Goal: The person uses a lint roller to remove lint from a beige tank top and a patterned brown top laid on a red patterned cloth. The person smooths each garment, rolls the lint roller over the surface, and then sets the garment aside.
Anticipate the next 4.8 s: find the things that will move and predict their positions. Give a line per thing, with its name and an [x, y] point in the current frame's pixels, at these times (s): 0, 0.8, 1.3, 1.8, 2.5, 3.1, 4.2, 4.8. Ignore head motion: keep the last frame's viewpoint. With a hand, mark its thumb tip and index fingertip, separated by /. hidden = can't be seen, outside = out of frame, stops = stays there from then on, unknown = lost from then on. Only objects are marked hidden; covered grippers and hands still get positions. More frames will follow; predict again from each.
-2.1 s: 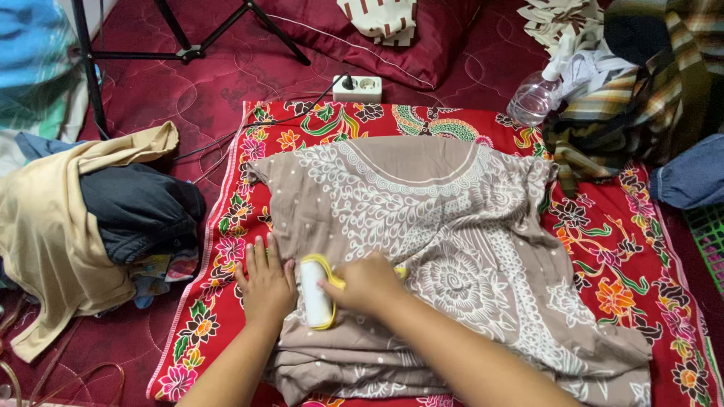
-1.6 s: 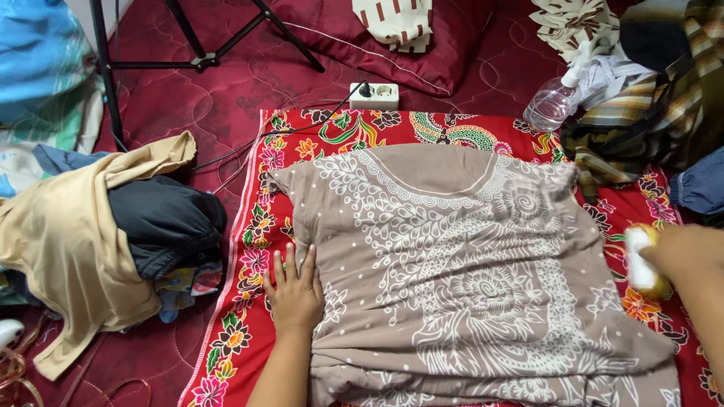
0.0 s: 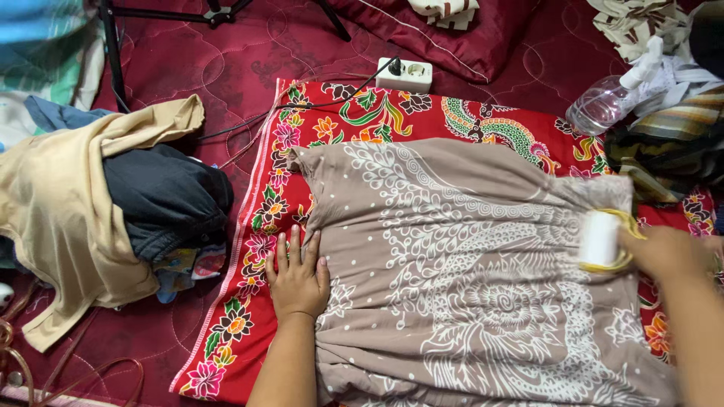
yellow-handled lint roller: [604, 241] [566, 188] [360, 293] [636, 281] [675, 358] [400, 330] [598, 267] [502, 298]
brown top with white pattern: [469, 277] [469, 277] [469, 277] [469, 277] [474, 330] [477, 320] stops
left hand: [322, 260]/[314, 230] [322, 262]/[313, 234] [322, 257]/[315, 227] [322, 253]/[313, 230] [299, 327]/[293, 310] [313, 298]/[304, 272] [313, 299]/[304, 270] [353, 278]/[297, 264]
right hand: [623, 237]/[646, 239] [578, 183]/[602, 177] [356, 280]/[367, 275] [645, 276]/[656, 298] [662, 362]/[664, 348] [403, 303]/[417, 301] [605, 252]/[624, 260] [501, 279]/[513, 280]

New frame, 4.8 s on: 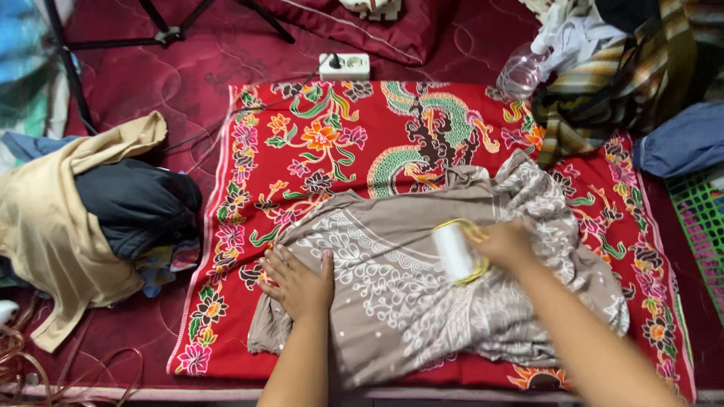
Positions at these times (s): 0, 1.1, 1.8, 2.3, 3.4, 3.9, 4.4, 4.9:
yellow-handled lint roller: [458, 251] [588, 197] [591, 237] [381, 271] outside stops
brown top with white pattern: [441, 283] [441, 283] [441, 283] [441, 283] [484, 295] [562, 363] [568, 336] [530, 298]
left hand: [328, 253]/[275, 246] [323, 250]/[277, 241] [320, 248]/[275, 240] [321, 250]/[276, 241] [440, 244]/[435, 222] [595, 311]/[572, 265] [621, 217]/[612, 145] [380, 236]/[389, 212]
right hand: [465, 239]/[478, 240] [602, 192]/[618, 206] [604, 228]/[623, 235] [381, 265]/[399, 269] [465, 310]/[471, 235] outside/[675, 225] [632, 287]/[653, 180] [677, 235]/[637, 194]

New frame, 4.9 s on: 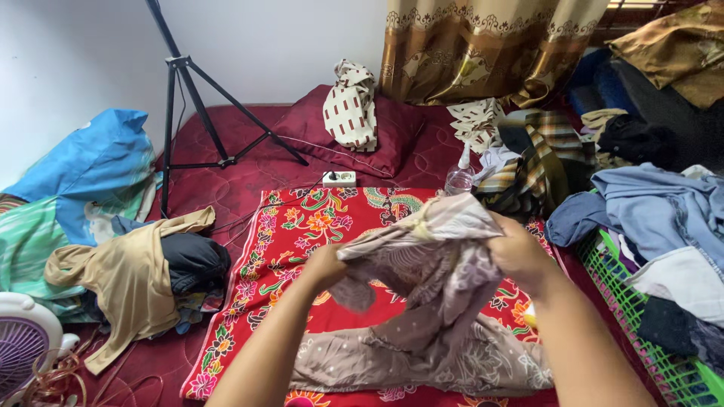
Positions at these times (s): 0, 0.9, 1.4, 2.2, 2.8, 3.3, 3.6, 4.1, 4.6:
brown top with white pattern: [436, 296] [380, 278] [391, 271] [405, 269] [403, 260] [384, 272] [381, 269] [389, 159] [391, 266]
left hand: [345, 264]/[352, 252] [357, 324]/[349, 323] [407, 275]/[387, 267] [363, 286]/[362, 297] [321, 281]/[333, 283] [288, 261]/[302, 263] [325, 285]/[322, 293] [265, 129]/[260, 118] [285, 301]/[262, 284]
right hand: [476, 235]/[456, 217] [402, 314]/[421, 332] [421, 278]/[406, 282] [486, 256]/[466, 258] [504, 267]/[497, 276] [472, 277]/[463, 280] [456, 298]/[455, 304] [511, 167]/[511, 161] [502, 291]/[511, 263]

